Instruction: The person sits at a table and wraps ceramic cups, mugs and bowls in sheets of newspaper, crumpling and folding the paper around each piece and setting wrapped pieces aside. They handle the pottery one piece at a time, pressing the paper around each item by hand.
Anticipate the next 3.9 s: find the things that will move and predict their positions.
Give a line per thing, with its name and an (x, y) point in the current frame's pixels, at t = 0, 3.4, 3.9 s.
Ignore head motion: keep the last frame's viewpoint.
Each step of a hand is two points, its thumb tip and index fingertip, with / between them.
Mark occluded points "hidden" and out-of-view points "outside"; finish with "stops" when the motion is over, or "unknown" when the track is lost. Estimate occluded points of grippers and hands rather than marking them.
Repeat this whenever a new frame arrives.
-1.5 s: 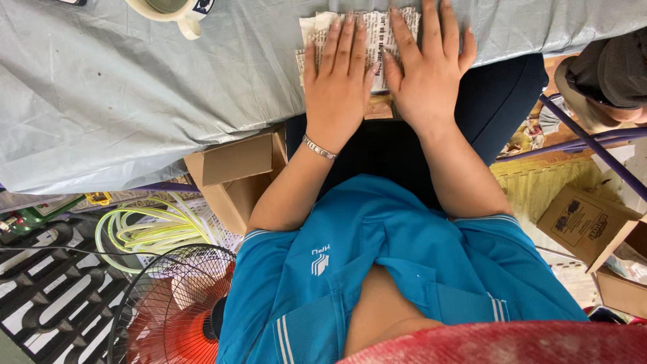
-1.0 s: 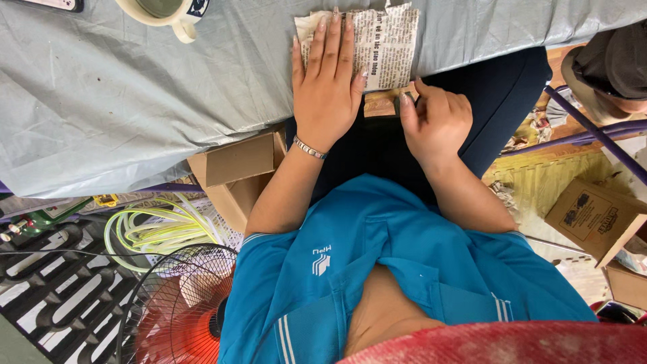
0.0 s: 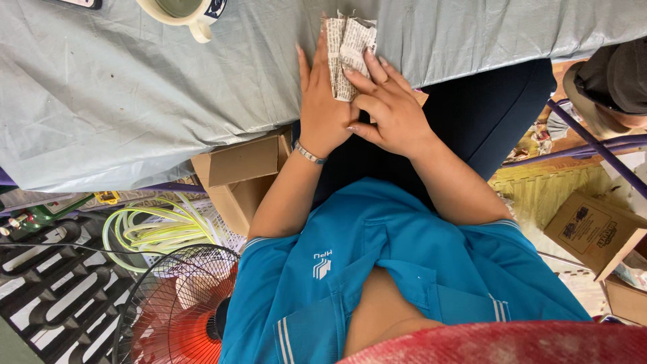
small newspaper piece: (350, 57) outside hidden
left hand: (363, 84)/(352, 40) outside outside
right hand: (345, 128)/(353, 106) outside outside

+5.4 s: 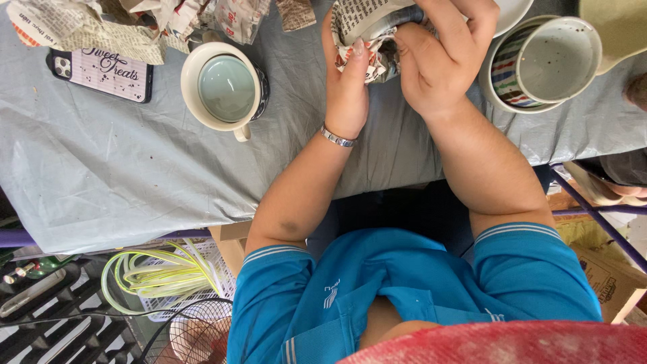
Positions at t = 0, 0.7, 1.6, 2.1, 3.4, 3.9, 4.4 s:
large crumpled newspaper sheet: (372, 35) (349, 30) (366, 40) (366, 40) (374, 55) (374, 60) (366, 58)
left hand: (359, 43)/(343, 7) (347, 31)/(308, 5) (344, 18)/outside (347, 23)/outside (350, 20)/(344, 13) (357, 22)/(352, 20) (332, 24)/(334, 20)
right hand: (392, 36)/(398, 29) (388, 36)/(398, 31) (395, 57)/(392, 47) (395, 46)/(386, 40) (408, 35)/(402, 29) (390, 46)/(391, 48) (407, 49)/(413, 18)

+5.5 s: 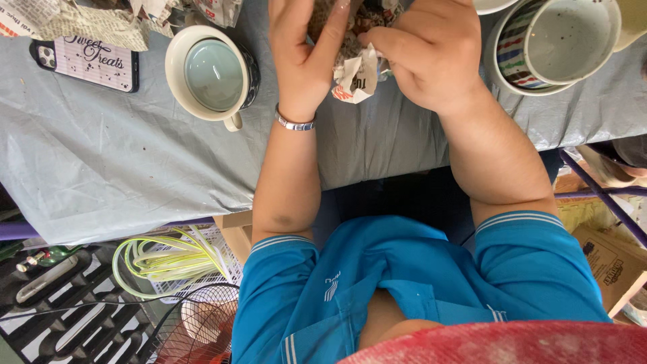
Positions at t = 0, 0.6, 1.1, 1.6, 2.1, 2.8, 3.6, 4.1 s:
large crumpled newspaper sheet: (356, 53) (372, 76) (404, 62) (365, 76) (329, 87) (335, 89) (349, 81) (354, 86)
left hand: (342, 8)/outside (364, 59)/(352, 48) (369, 86)/(355, 56) (344, 25)/(334, 22) (331, 12)/(323, 2) (291, 21)/(307, 18) (330, 35)/(318, 10) (348, 47)/(337, 11)
right hand: (380, 46)/(372, 40) (404, 37)/(389, 40) (446, 16)/(434, 16) (407, 91)/(396, 81) (357, 80)/(357, 36) (365, 62)/(372, 42) (385, 48)/(404, 5) (374, 45)/(373, 37)

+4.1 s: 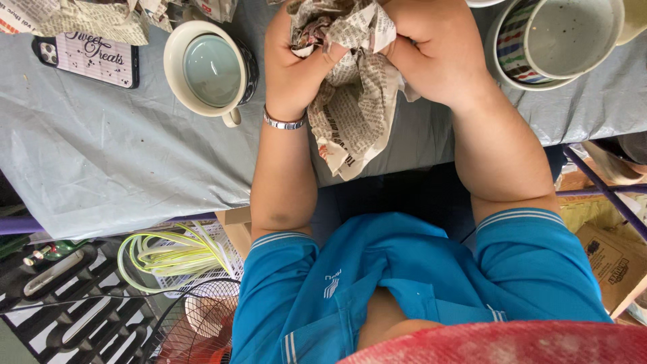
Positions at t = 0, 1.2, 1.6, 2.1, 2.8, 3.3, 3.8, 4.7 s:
large crumpled newspaper sheet: (352, 81) (352, 66) (351, 68) (356, 65) (363, 92) (369, 101) (369, 101) (364, 105)
beige ceramic cup: hidden hidden hidden (361, 11) (370, 33) (368, 43) (367, 42) (370, 51)
left hand: (345, 42)/(334, 5) (326, 36)/(307, 11) (329, 61)/(288, 6) (336, 37)/outside (301, 35)/(340, 12) (356, 64)/(338, 11) (362, 72)/(345, 6) (365, 60)/(364, 38)
right hand: (371, 40)/(370, 31) (391, 53)/(406, 1) outside unknown

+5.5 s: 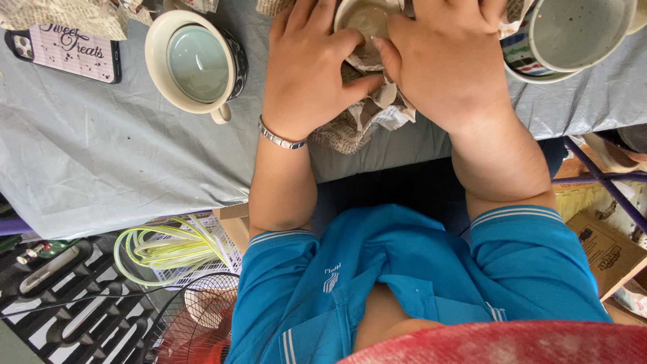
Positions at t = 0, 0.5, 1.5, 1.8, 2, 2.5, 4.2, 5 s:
large crumpled newspaper sheet: (366, 106) (366, 103) (372, 103) (371, 101) (388, 96) (376, 111) (407, 96) (369, 171)
left hand: (370, 80)/(353, 53) (372, 74)/(363, 53) (384, 73)/(357, 18) (368, 40)/(355, 14) (380, 84)/(394, 54) (355, 75)/outside (369, 98)/(366, 40) (330, 224)/(321, 165)
right hand: (398, 54)/(399, 31) (387, 52)/(403, 46) (397, 54)/(400, 46) (403, 85)/(406, 60) (425, 59)/(437, 43) (371, 85)/(380, 64) unknown

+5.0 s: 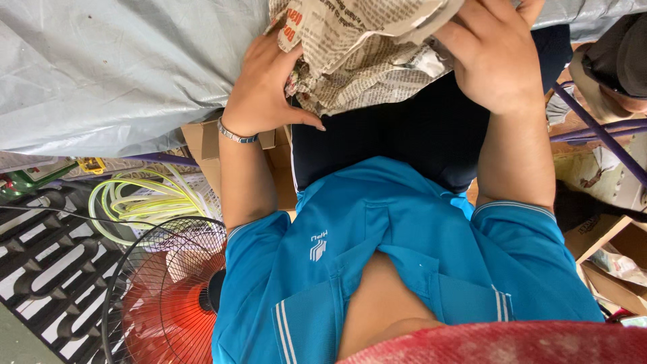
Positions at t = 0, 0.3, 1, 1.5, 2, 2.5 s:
large crumpled newspaper sheet: (364, 51) (365, 53) (367, 43) (385, 52) (391, 52) (397, 31)
left hand: (318, 125)/(310, 43) (326, 117)/(317, 34) (302, 74)/(319, 35) (317, 81)/(305, 27) (299, 34)/(295, 43) (294, 4)/outside
right hand: (454, 46)/(434, 30) (428, 65)/(420, 40) (436, 51)/(432, 25) (465, 7)/(465, 4) (468, 23)/(474, 12) (471, 3)/outside

